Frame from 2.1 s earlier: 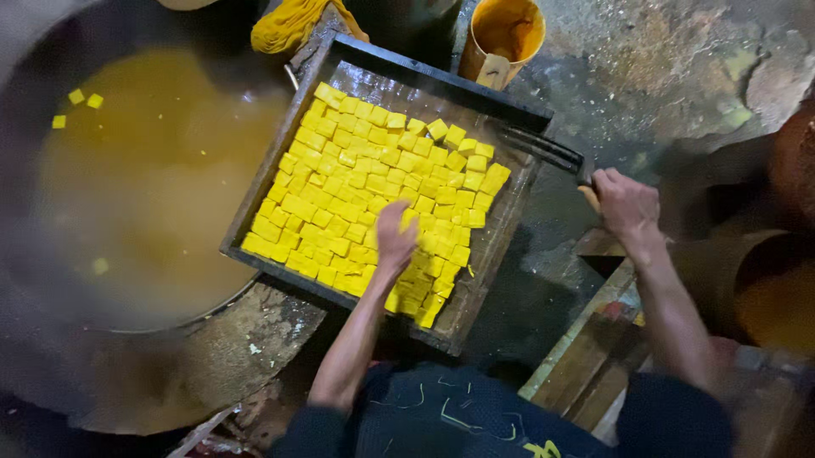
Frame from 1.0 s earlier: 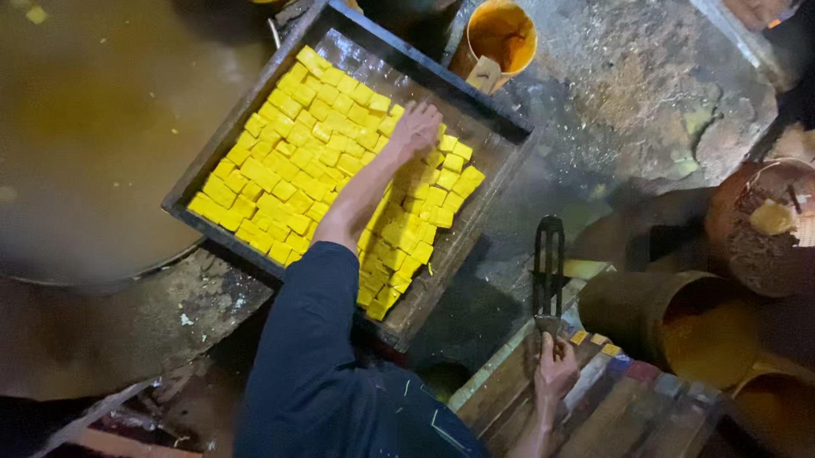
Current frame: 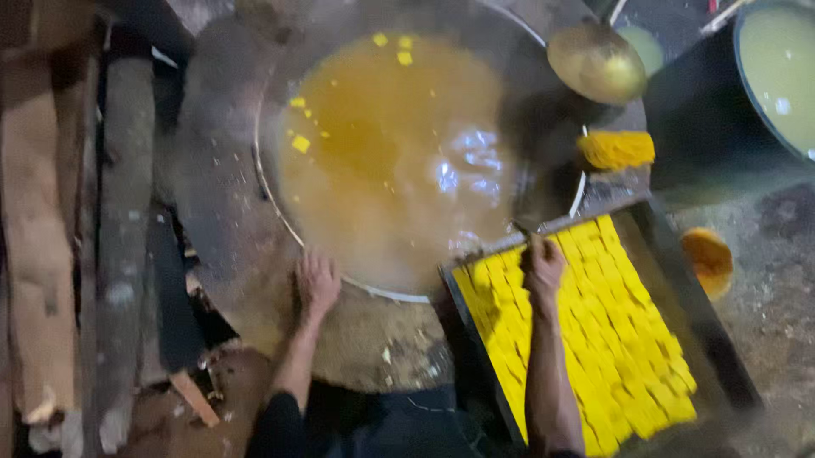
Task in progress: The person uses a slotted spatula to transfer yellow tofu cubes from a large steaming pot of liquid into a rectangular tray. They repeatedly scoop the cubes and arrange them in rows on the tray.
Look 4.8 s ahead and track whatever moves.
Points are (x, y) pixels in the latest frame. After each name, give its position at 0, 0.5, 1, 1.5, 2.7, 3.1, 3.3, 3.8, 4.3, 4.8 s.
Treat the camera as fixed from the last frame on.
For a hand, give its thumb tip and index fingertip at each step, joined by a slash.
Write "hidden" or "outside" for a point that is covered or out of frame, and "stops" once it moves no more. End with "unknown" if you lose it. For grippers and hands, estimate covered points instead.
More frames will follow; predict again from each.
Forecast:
slotted metal spatula: (526, 216) (416, 93) (436, 58) (635, 286) outside outside outside outside outside outside
yellow tofu cube: (405, 42) (405, 42) (441, 8) (664, 211) hidden hidden hidden hidden hidden hidden
yellow tofu cube: (405, 57) (405, 57) (443, 30) (646, 228) (704, 383) (704, 383) (704, 383) (704, 383) (701, 389) hidden
left hand: (337, 262)/(323, 246) (343, 257)/(325, 241) (340, 267)/(329, 256) (348, 252)/(341, 244) (640, 306)/(655, 292) (630, 314)/(637, 306) (625, 311)/(622, 300) (667, 337)/(659, 328) (690, 379)/(691, 373) (615, 302)/(635, 295)
right hand: (534, 237)/(530, 246) (420, 99)/(421, 121) (439, 95)/(439, 105) (622, 338)/(625, 340) outside outside outside outside outside outside

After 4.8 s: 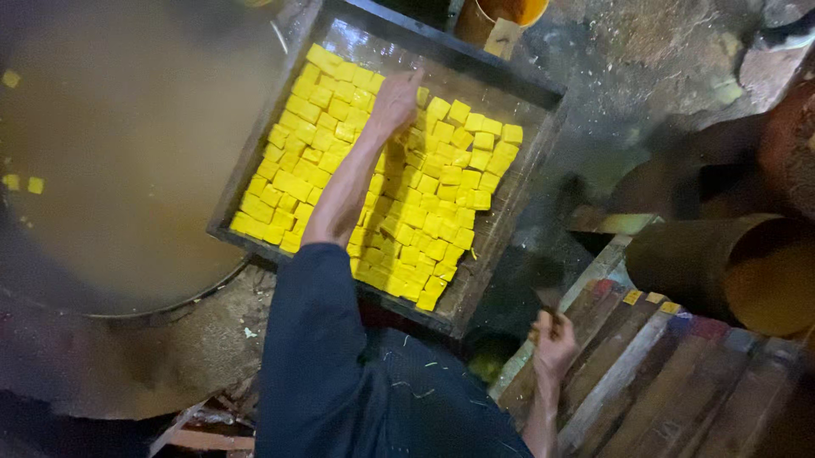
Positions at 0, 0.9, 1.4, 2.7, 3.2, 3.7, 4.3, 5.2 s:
slotted metal spatula: (554, 261) (385, 203) (390, 225) (249, 161) (87, 228) (69, 204) (47, 175) (14, 160)
yellow tofu cube: (10, 79) (10, 79) (10, 79) (10, 79) (10, 79) (10, 79) outside outside
yellow tofu cube: (11, 182) (11, 182) (11, 182) (11, 182) (11, 182) (11, 182) (55, 151) (2, 128)
yellow tofu cube: (34, 184) (34, 184) (34, 184) (34, 184) (34, 184) (34, 184) (16, 172) outside
left hand: (411, 97)/(421, 73) (172, 249)/(169, 245) (279, 218)/(285, 226) (131, 355)/(126, 358) (109, 346)/(82, 355) (104, 339)/(71, 349) (115, 338)/(83, 347) (126, 338)/(94, 345)
right hand: (545, 314)/(548, 310) (384, 134)/(396, 117) (444, 230)/(457, 224) (310, 239)/(319, 217) (116, 239)/(138, 246) (21, 260)/(47, 260) (58, 201)/(82, 197) (51, 172)/(69, 175)

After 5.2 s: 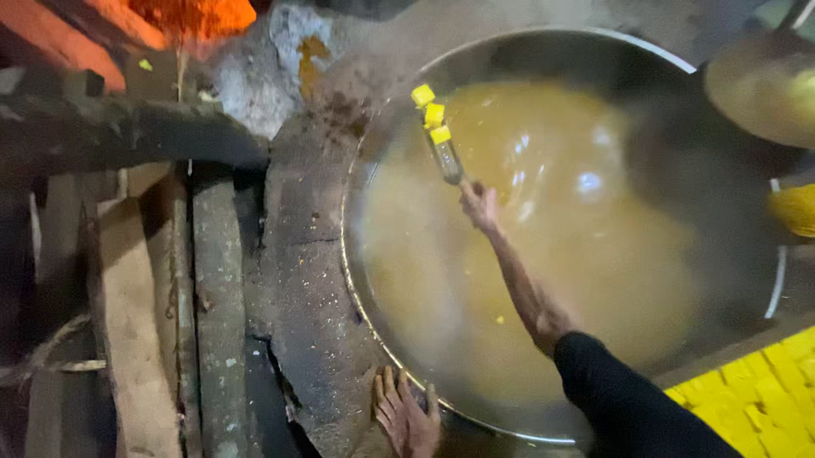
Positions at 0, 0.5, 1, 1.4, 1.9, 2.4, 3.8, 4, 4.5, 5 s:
slotted metal spatula: (446, 155) (738, 307) outside outside outside outside hidden hidden hidden hidden
yellow tofu cube: (423, 95) (688, 196) outside stops
yellow tofu cube: (434, 114) (689, 217) outside outside outside stops
yellow tofu cube: (441, 134) (735, 277) outside outside outside stops
left hand: (429, 387)/(398, 369) (427, 384)/(395, 370) (449, 444)/(427, 431) outside outside outside outside outside outside outside
right hand: (464, 185)/(466, 192) (763, 372)/(757, 363) outside outside outside outside unknown

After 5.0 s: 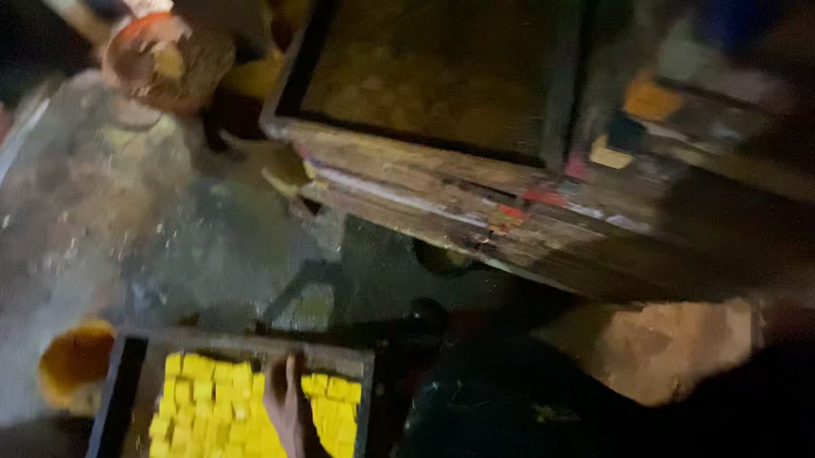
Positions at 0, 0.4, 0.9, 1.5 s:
left hand: (292, 359)/(295, 355) (359, 286)/(357, 278) (329, 402)/(311, 417) (356, 430)/outside
right hand: (626, 289)/(625, 287) (592, 247)/(590, 247) (540, 148)/(537, 149) (260, 245)/(254, 236)

